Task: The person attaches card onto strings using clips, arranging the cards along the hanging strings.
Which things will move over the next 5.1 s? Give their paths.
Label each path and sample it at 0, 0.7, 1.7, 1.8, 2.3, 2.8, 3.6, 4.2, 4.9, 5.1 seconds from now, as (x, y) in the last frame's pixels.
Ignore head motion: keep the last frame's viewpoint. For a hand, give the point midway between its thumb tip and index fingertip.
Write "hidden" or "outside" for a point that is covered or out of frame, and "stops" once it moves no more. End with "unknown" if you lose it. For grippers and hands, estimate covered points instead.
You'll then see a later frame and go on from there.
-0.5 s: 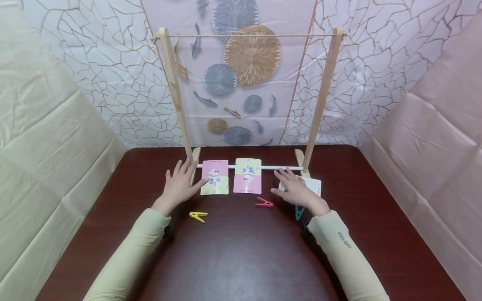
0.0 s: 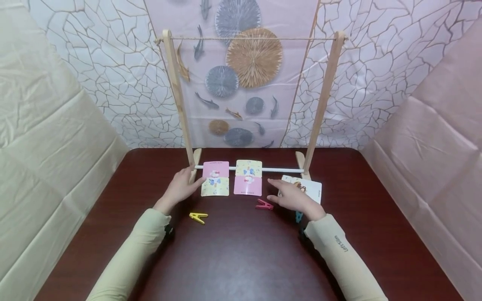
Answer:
pink and yellow cartoon card: (215, 178) (215, 178) (218, 179) (218, 180) (217, 182) (212, 182) (209, 172) (206, 152) (204, 131) (203, 126)
red clothespin: (264, 205) (264, 205) (262, 203) (262, 204) (262, 204) (261, 203) (268, 196) (273, 186) (277, 176) (278, 175)
left hand: (205, 171) (209, 169) (216, 170) (216, 171) (216, 170) (209, 169) (207, 162) (204, 144) (199, 123) (197, 118)
right hand: (272, 188) (269, 196) (262, 204) (261, 205) (261, 207) (261, 206) (267, 199) (272, 188) (278, 179) (278, 178)

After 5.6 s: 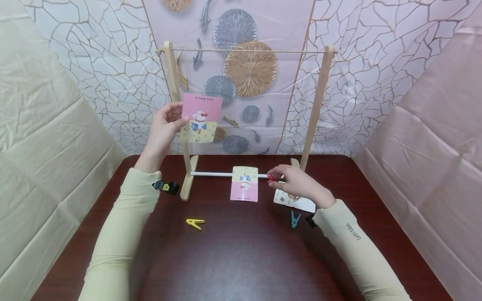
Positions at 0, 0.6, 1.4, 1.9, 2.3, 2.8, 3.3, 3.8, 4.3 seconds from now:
pink and yellow cartoon card: (200, 120) (197, 103) (193, 94) (194, 91) (193, 87) stops
red clothespin: (273, 177) (274, 175) (275, 175) (277, 175) (276, 173) (276, 155) (275, 131) (275, 103) (266, 79)
left hand: (192, 112) (188, 96) (183, 87) (184, 85) (183, 82) (184, 81) stops
right hand: (273, 180) (275, 178) (276, 177) (278, 177) (278, 174) (277, 159) (277, 135) (277, 108) (269, 79)

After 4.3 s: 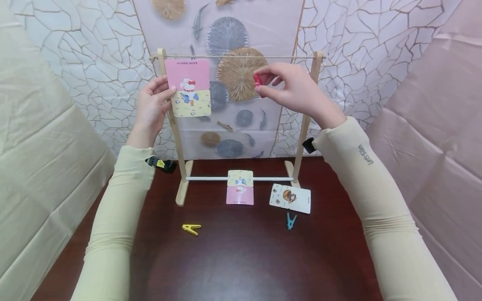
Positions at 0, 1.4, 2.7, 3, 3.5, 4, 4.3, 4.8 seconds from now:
red clothespin: (258, 84) (226, 30) (198, 48) (195, 49) (194, 51) (193, 53) stops
right hand: (261, 84) (228, 21) (202, 40) (199, 41) (198, 42) (196, 46) stops

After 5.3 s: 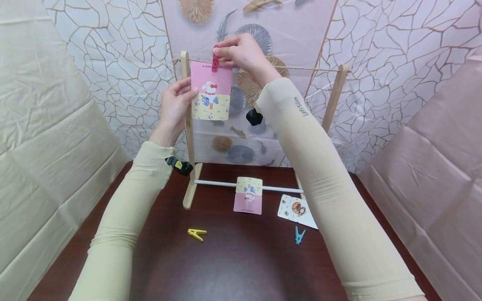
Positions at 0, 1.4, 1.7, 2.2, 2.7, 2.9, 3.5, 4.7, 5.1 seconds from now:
left hand: (201, 84) (200, 93) (199, 102) (195, 121) (200, 162) (203, 176) (201, 201) (214, 230) (211, 235)
right hand: (220, 52) (256, 76) (269, 104) (286, 133) (299, 163) (298, 170) (292, 184) (270, 195) (267, 197)

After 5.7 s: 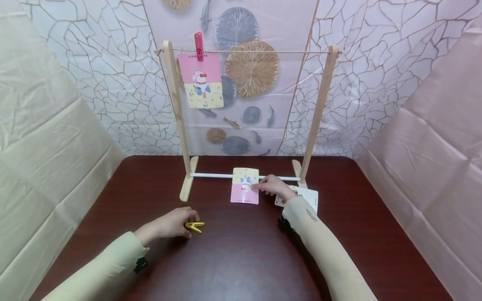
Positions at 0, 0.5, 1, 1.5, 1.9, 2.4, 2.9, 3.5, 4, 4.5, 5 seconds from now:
pink and yellow cartoon card: (245, 186) (245, 186) (245, 186) (245, 185) (246, 185) (247, 185) (249, 179) (255, 156) (263, 127) (258, 111) (258, 98)
yellow clothespin: (194, 227) (194, 227) (201, 225) (202, 222) (204, 218) (204, 213) (205, 199) (205, 163) (192, 123) (190, 97) (193, 70)
left hand: (200, 229) (202, 228) (211, 227) (213, 224) (214, 219) (215, 212) (217, 198) (214, 160) (199, 118) (196, 91) (198, 62)
right hand: (260, 189) (262, 187) (260, 187) (261, 186) (261, 187) (261, 183) (263, 176) (268, 153) (278, 126) (274, 110) (274, 98)

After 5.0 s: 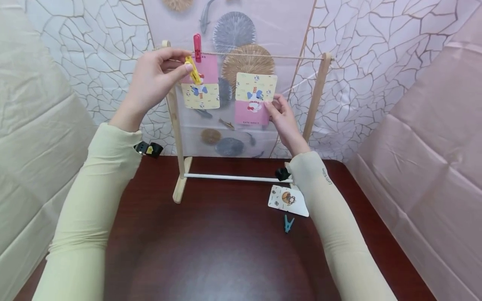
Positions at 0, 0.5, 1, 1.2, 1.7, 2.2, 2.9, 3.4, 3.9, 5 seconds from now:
pink and yellow cartoon card: (255, 100) (250, 95) (248, 94) (247, 93) (245, 91) (246, 91) (247, 89) (245, 88) stops
yellow clothespin: (193, 71) (208, 56) (230, 38) (234, 37) (245, 39) (247, 43) (249, 53) (247, 56) stops
left hand: (197, 63) (214, 47) (236, 27) (242, 25) (253, 27) (256, 31) (257, 40) (256, 45) (256, 44) (252, 40)
right hand: (270, 100) (265, 95) (264, 93) (263, 92) (262, 91) (262, 90) (263, 89) (262, 87) stops

